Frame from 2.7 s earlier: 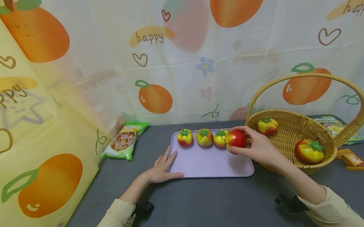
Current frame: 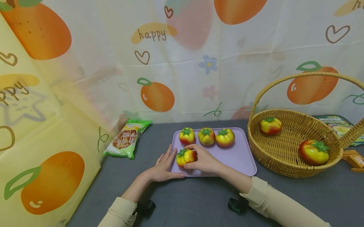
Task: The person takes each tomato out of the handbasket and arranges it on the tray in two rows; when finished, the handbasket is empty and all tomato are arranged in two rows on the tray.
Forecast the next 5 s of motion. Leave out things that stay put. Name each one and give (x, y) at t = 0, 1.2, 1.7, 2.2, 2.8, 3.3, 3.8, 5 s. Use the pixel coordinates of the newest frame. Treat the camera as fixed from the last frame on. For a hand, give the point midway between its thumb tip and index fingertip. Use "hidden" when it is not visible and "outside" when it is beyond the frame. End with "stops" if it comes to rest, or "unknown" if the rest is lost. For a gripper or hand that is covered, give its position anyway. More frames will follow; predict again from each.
right hand: (181, 156) (182, 157) (191, 151) (215, 141) (246, 132) (264, 121) (267, 118) (266, 123)

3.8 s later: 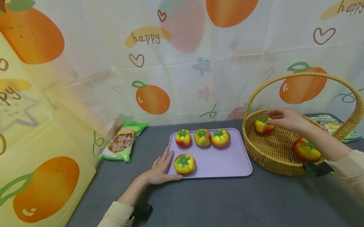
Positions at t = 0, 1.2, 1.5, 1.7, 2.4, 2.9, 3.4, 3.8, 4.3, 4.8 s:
yellow-red tomato: (264, 125) (263, 125) (263, 125) (263, 125) (264, 121) (265, 121) (265, 125) (257, 130) (242, 139) (229, 145)
right hand: (261, 118) (260, 122) (259, 125) (259, 125) (259, 120) (259, 120) (259, 124) (251, 130) (236, 138) (224, 144)

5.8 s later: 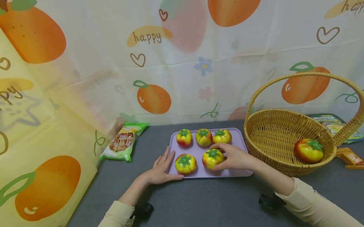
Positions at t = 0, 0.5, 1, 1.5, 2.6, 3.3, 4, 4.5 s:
right hand: (208, 158) (206, 161) (206, 161) (218, 154) (259, 141) (288, 142) (296, 147) (293, 146)

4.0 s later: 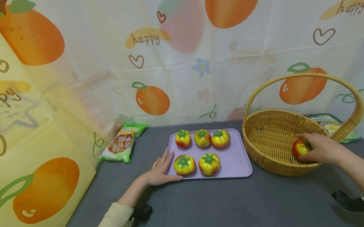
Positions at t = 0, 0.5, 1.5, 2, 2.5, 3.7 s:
yellow-red tomato: (304, 149) (300, 148) (277, 142) (265, 139) (254, 143) (235, 160)
right hand: (294, 147) (291, 146) (266, 140) (255, 138) (244, 142) (226, 160)

